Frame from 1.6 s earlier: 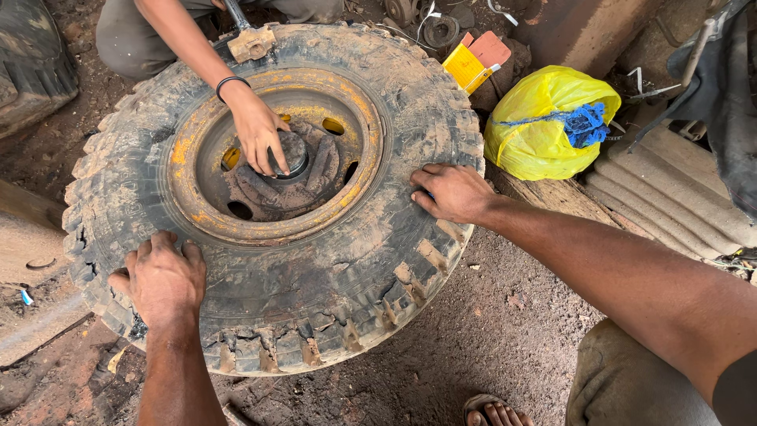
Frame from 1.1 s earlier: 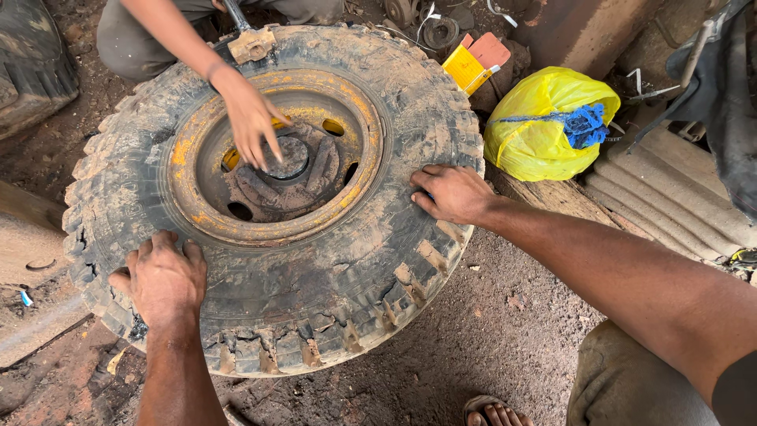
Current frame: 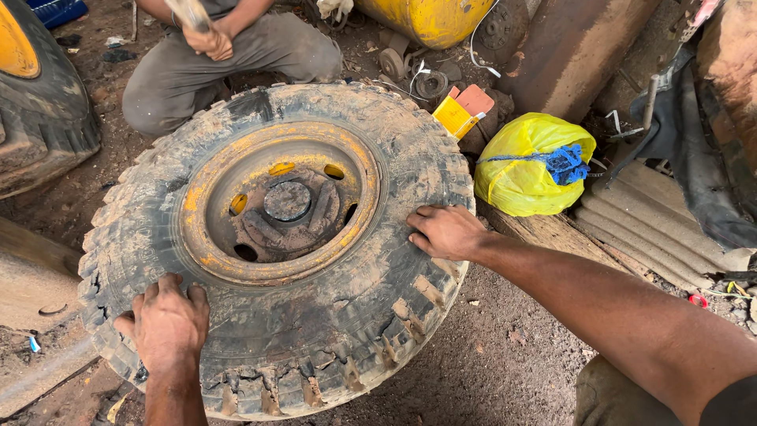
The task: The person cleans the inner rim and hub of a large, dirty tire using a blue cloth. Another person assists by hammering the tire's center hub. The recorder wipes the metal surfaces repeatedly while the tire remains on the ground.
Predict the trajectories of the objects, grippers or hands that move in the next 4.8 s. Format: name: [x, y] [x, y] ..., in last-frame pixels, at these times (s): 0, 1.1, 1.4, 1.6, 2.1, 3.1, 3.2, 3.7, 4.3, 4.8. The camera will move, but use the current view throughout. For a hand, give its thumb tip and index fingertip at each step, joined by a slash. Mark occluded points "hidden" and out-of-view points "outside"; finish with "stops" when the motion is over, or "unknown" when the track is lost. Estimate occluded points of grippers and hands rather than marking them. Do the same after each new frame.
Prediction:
left hand: [195, 288]/[174, 283] [177, 286]/[160, 284] [185, 289]/[167, 286] [191, 285]/[173, 286] [234, 259]/[224, 256] [304, 289]/[289, 285] [306, 291]/[292, 285] [306, 287]/[293, 282] [321, 239]/[308, 237] [317, 236]/[312, 238]
right hand: [412, 237]/[415, 224] [413, 233]/[416, 221] [413, 235]/[415, 222] [412, 235]/[416, 223] [408, 196]/[409, 191] [405, 205]/[410, 197] [405, 206]/[412, 199] stops

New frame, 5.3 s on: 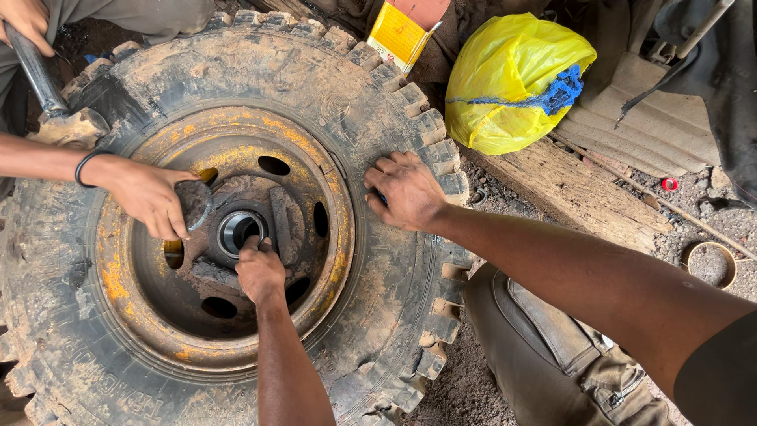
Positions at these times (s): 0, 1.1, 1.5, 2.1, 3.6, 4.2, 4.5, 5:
left hand: [266, 240]/[257, 238] [267, 239]/[257, 239] [265, 239]/[257, 238] [267, 240]/[257, 240] [229, 350]/[198, 361] [237, 335]/[189, 345] [242, 334]/[195, 342] [204, 403]/[157, 405]

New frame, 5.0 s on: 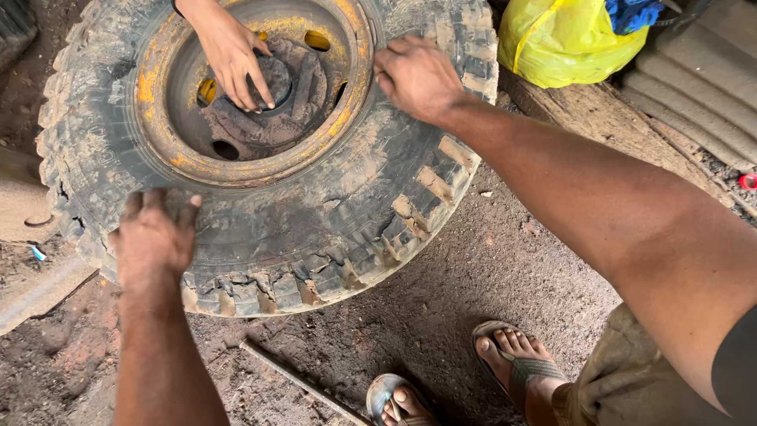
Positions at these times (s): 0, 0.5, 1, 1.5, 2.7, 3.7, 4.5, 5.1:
round metal disc: [269, 82] [269, 82] [269, 82] [269, 82] [269, 82] [269, 82] [243, 102] [296, 201]
small blue cloth: hidden hidden hidden hidden [423, 40] [390, 71] [399, 84] [404, 84]
left hand: [197, 198]/[162, 191] [195, 213]/[162, 206] [196, 213]/[165, 205] [197, 215]/[167, 207] [153, 216]/[122, 222] [278, 142]/[262, 130] [263, 119]/[256, 124] [301, 235]/[299, 237]
right hand: [393, 74]/[389, 72] [388, 92]/[391, 83] [384, 90]/[389, 81] [380, 91]/[386, 80] [414, 38]/[416, 27] [383, 73]/[385, 62] [394, 83]/[400, 76] [396, 84]/[404, 79]

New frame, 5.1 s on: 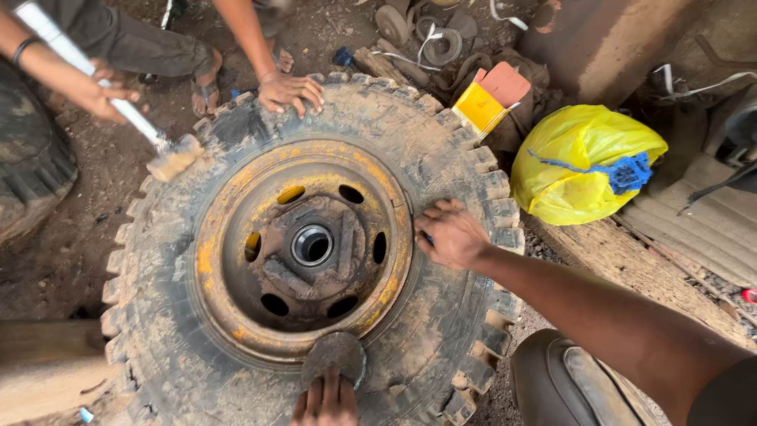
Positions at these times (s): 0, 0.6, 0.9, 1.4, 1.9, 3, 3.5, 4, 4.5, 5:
round metal disc: [335, 362] [343, 361] [343, 361] [343, 361] [343, 361] [337, 333] [340, 338] [340, 339] [339, 341] [334, 338]
small blue cloth: [426, 238] [427, 241] [429, 240] [430, 241] [431, 239] [425, 243] [429, 243] [429, 244] [427, 244] [441, 251]
left hand: [337, 387]/[334, 388] [320, 280]/[314, 263] [330, 267]/[326, 261] [327, 270]/[327, 268] [329, 268]/[328, 268] [353, 364]/[315, 316] [359, 364]/[317, 315] [356, 361]/[315, 324] [358, 368]/[316, 321] [352, 360]/[307, 315]
right hand: [419, 240]/[425, 232] [420, 242]/[424, 234] [421, 241]/[426, 233] [421, 243]/[426, 234] [423, 241]/[427, 232] [418, 244]/[423, 236] [420, 244]/[423, 235] [420, 245]/[427, 237] [418, 244]/[426, 236] [432, 230]/[426, 228]

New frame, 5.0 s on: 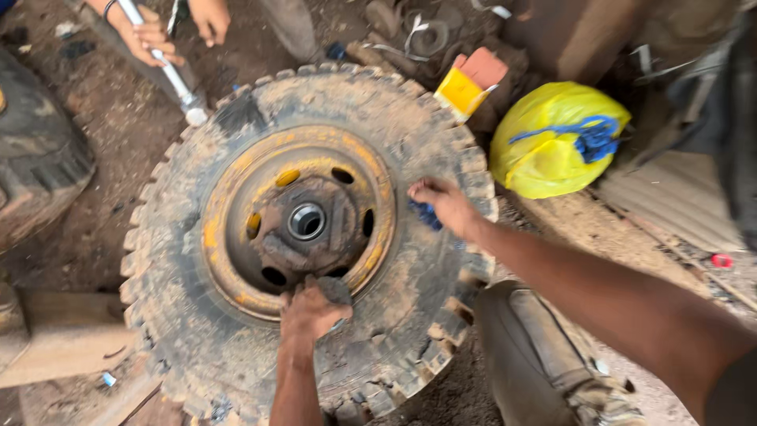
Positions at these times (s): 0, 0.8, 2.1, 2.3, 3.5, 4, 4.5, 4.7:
round metal disc: [331, 295] [352, 329] [290, 255] [298, 230] [311, 224] [296, 216] stops
small blue cloth: [426, 213] [396, 274] [407, 199] [408, 201] [409, 198] [405, 188] [392, 191] [394, 199]
left hand: [348, 314]/[308, 277] [314, 348]/[336, 306] [299, 249]/[288, 232] [325, 241]/[276, 212] [333, 239]/[293, 214] [302, 296]/[271, 275] [271, 292]/[228, 286] [251, 315]/[205, 314]
right hand: [415, 193]/[412, 193] [402, 280]/[376, 252] [408, 208]/[403, 194] [410, 209]/[408, 195] [408, 211]/[407, 198] [403, 202]/[403, 189] [400, 197]/[395, 185] [401, 201]/[393, 191]

